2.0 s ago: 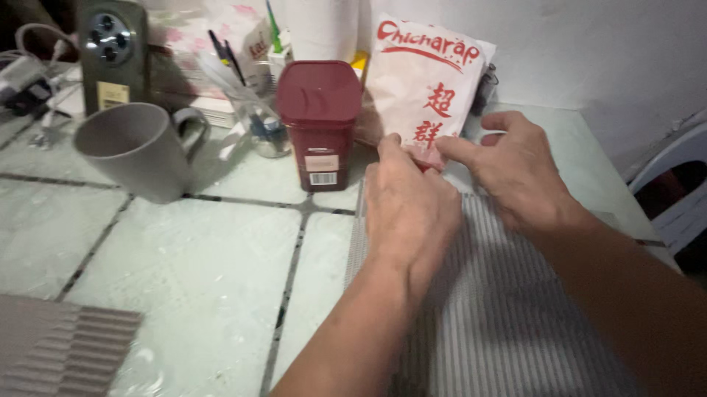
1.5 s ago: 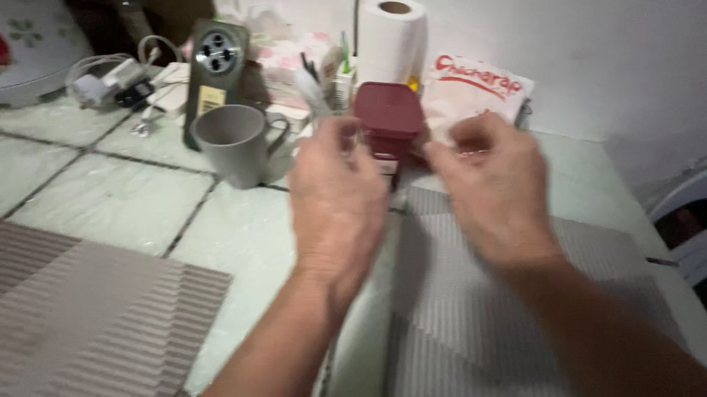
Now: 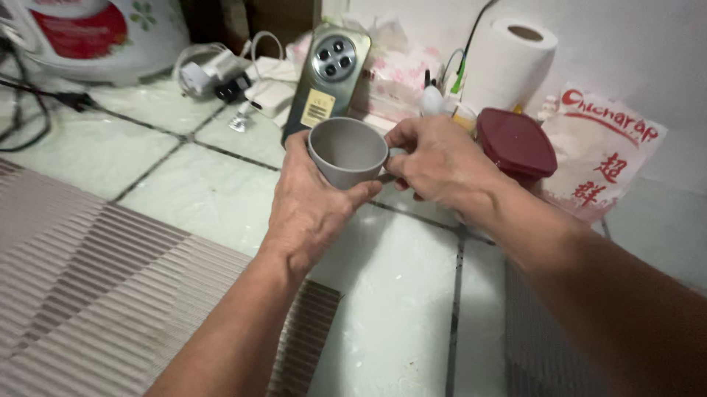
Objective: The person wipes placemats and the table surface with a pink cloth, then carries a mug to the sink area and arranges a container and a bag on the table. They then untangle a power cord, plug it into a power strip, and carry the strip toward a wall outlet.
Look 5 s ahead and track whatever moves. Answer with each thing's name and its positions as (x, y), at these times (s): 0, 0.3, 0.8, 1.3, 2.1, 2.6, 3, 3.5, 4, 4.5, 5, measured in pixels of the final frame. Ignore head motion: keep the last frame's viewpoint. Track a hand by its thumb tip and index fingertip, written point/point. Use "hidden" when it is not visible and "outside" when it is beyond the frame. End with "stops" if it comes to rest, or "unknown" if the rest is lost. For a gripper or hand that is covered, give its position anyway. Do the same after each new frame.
gray mug: (348, 153) (321, 170) (164, 390) hidden hidden hidden hidden hidden hidden hidden hidden
left hand: (377, 190)/(322, 140) (359, 219)/(286, 151) outside/(76, 320) unknown
right hand: (390, 164)/(384, 153) (375, 181)/(366, 163) (276, 363)/(270, 296) unknown

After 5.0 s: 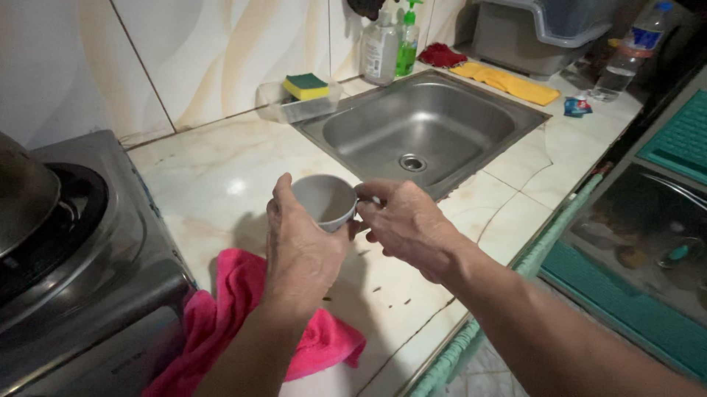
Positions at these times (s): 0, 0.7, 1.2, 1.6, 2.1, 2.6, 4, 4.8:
gray mug: (325, 203) (334, 204) (340, 204) (353, 201) (353, 201) (353, 201) hidden hidden
left hand: (355, 224)/(282, 175) (355, 229)/(297, 181) (351, 234)/(293, 176) (362, 238)/(290, 168) (378, 174)/(303, 120) (499, 151)/(462, 109) outside outside
right hand: (361, 205)/(352, 198) (363, 218)/(357, 208) (359, 221)/(368, 200) (366, 224)/(378, 206) (410, 200)/(416, 192) (518, 177)/(507, 180) outside outside

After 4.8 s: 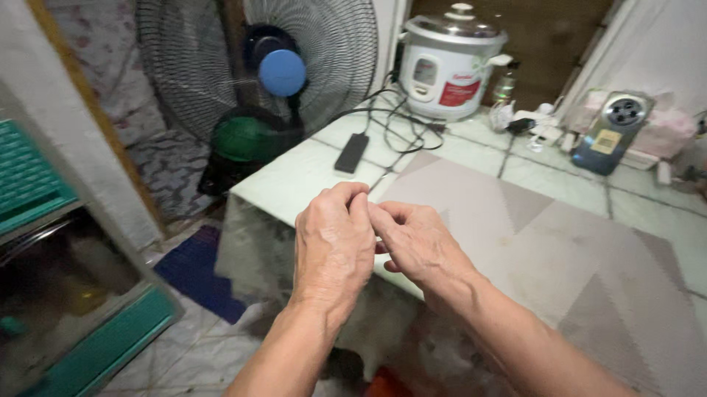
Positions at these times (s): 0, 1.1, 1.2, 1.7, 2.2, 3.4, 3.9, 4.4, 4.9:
black and white power strip with cord: (351, 153) (351, 153) (351, 153) (351, 153) (351, 153) (366, 134) (383, 138) (398, 144) (416, 163)
left hand: (360, 192)/(362, 189) (465, 123)/(464, 127) (464, 118)/(464, 122) (471, 121)/(472, 126) (488, 138)/(488, 142) (379, 144)/(372, 122) (393, 146)/(373, 131) (409, 138)/(391, 135) (425, 151)/(402, 145)
right hand: (369, 202)/(359, 229) (467, 137)/(454, 159) (467, 135)/(453, 155) (475, 136)/(461, 156) (492, 152)/(477, 168) (418, 137)/(412, 152) (408, 138)/(403, 151) (408, 130)/(399, 145) (418, 131)/(407, 148)

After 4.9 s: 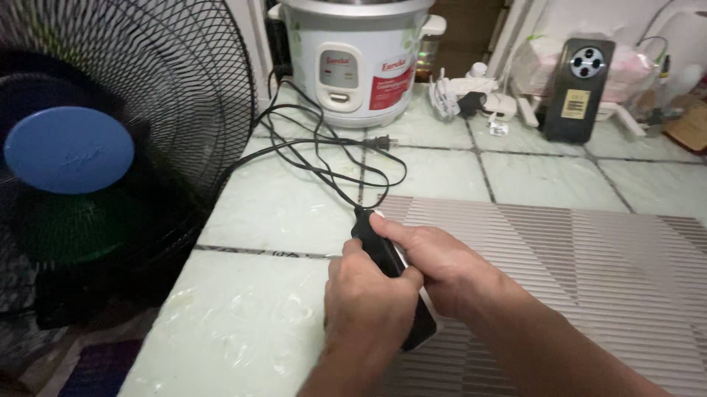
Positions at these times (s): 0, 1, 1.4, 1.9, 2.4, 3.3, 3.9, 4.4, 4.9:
black and white power strip with cord: (394, 270) (494, 305) (474, 315) (445, 329) (417, 324) (377, 361) (325, 273) (329, 224) (354, 192)
left hand: (416, 270)/(359, 248) (375, 209)/(381, 218) (378, 210)/(382, 216) (350, 205)/(352, 215) (327, 200)/(338, 199) (310, 220)/(313, 207) (272, 159)/(286, 159) (256, 137)/(270, 131) (277, 136)/(287, 132)
right hand: (381, 217)/(368, 245) (449, 242)/(431, 271) (413, 243)/(417, 263) (364, 229)/(363, 251) (365, 223)/(365, 246) (319, 227)/(318, 253) (284, 164)/(283, 180) (306, 104)/(296, 106) (357, 58)/(340, 63)

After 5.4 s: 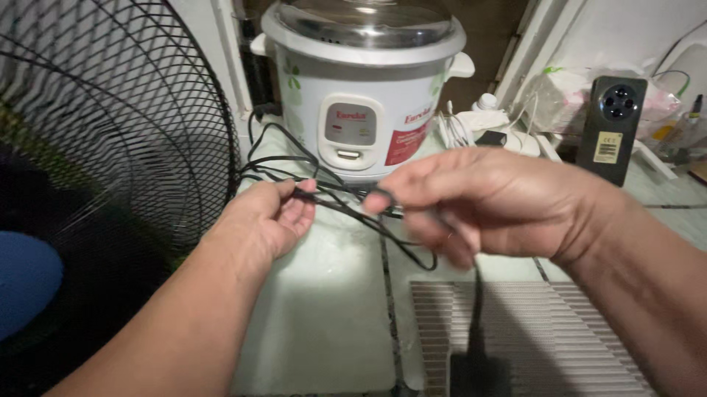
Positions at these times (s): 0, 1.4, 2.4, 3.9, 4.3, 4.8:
black and white power strip with cord: (481, 375) (486, 283) (404, 251) (512, 123) (538, 133) (506, 163)
left hand: (290, 185)/(300, 184) (162, 69)/(161, 63) (193, 88)/(187, 67) (237, 127)/(235, 114) (314, 184)/(320, 163) (319, 172)/(322, 167)
right hand: (393, 177)/(368, 205) (390, 155)/(385, 173) (326, 199)/(343, 211) (633, 90)/(625, 119) (674, 115)/(653, 138) (653, 161)/(646, 172)

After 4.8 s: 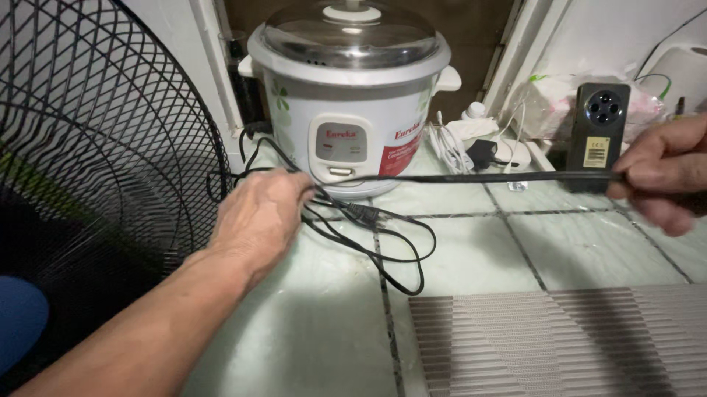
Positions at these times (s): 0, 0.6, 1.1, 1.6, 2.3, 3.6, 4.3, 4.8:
black and white power strip with cord: (497, 178) (367, 173) (320, 217) (311, 258) (442, 213) outside outside outside
left hand: (310, 195)/(313, 188) (338, 191)/(347, 178) (259, 223)/(262, 214) (270, 217)/(274, 221) (411, 187)/(415, 204) (618, 278)/(615, 300) outside outside
right hand: (642, 170)/(637, 180) (409, 174)/(420, 158) (342, 224)/(353, 233) (329, 287)/(358, 306) (463, 225)/(480, 256) outside outside unknown

